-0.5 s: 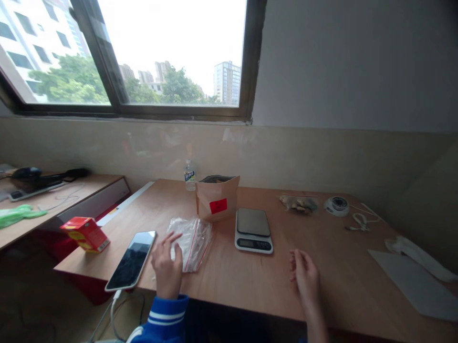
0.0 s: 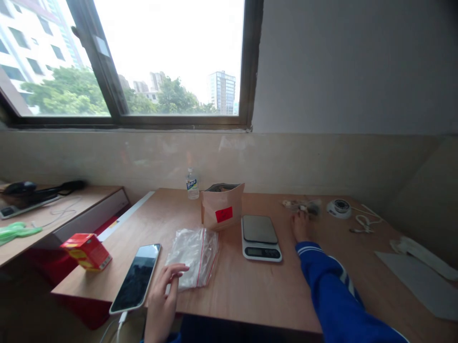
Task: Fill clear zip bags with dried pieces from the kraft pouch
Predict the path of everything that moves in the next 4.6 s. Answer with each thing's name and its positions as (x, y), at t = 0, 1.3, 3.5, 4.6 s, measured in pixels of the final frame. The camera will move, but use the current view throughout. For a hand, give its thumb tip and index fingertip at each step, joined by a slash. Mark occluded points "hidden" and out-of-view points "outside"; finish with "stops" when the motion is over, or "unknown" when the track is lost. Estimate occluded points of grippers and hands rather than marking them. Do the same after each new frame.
clear zip bag with red seal: (301, 207) (286, 311) (238, 261) (221, 247)
handful of brown dried pieces: hidden (287, 314) (234, 257) (238, 243)
left hand: (180, 271)/(186, 269) (254, 299)/(253, 286) (225, 250)/(234, 246) (219, 244)/(226, 238)
right hand: (293, 217)/(292, 215) (295, 265)/(292, 264) (273, 265)/(269, 258) (234, 240)/(238, 231)

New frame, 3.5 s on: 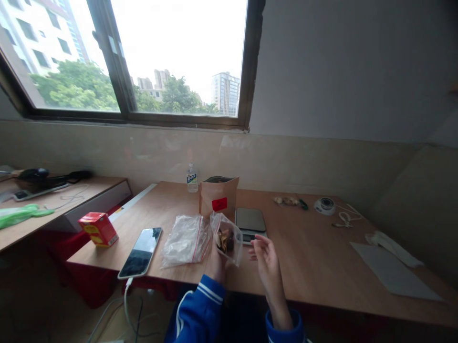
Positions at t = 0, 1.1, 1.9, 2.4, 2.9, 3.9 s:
clear zip bag with red seal: (227, 238) (214, 228) (216, 228) (216, 226) (218, 231) (221, 230)
handful of brown dried pieces: (225, 239) (229, 227) (212, 181) hidden hidden hidden
left hand: (217, 233)/(226, 231) (212, 230)/(219, 225) stops
right hand: (255, 241)/(253, 238) (225, 223)/(229, 218) (212, 178)/(214, 174) (220, 181)/(215, 180) (218, 238)/(215, 234) (231, 183)/(233, 175)

